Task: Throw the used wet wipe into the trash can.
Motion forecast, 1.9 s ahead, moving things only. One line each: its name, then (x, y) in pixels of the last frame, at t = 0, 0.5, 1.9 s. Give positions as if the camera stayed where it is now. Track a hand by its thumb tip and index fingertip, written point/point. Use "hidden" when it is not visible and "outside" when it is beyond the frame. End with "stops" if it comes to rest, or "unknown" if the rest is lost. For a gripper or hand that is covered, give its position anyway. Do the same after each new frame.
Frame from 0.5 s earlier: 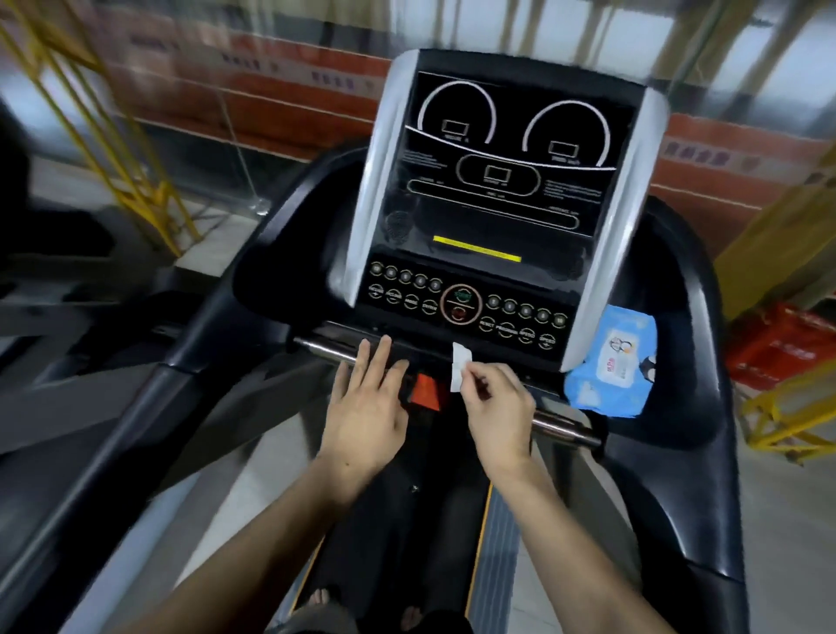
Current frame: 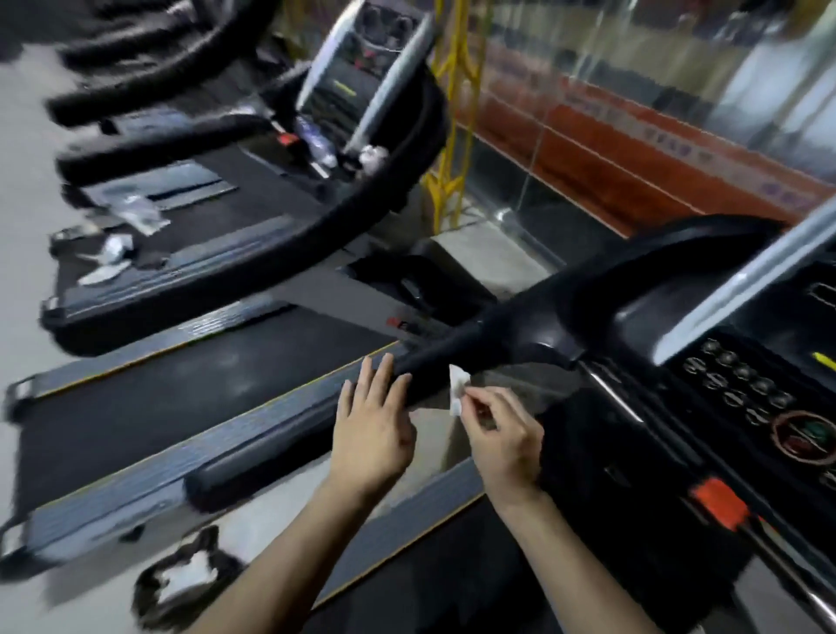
used white wet wipe: (458, 388) (92, 424) (130, 601)
left hand: (400, 425)/(400, 383) (39, 469)/(43, 433) (81, 633)/(79, 614)
right hand: (473, 392)/(473, 390) (112, 424)/(111, 423) (128, 597)/(130, 595)

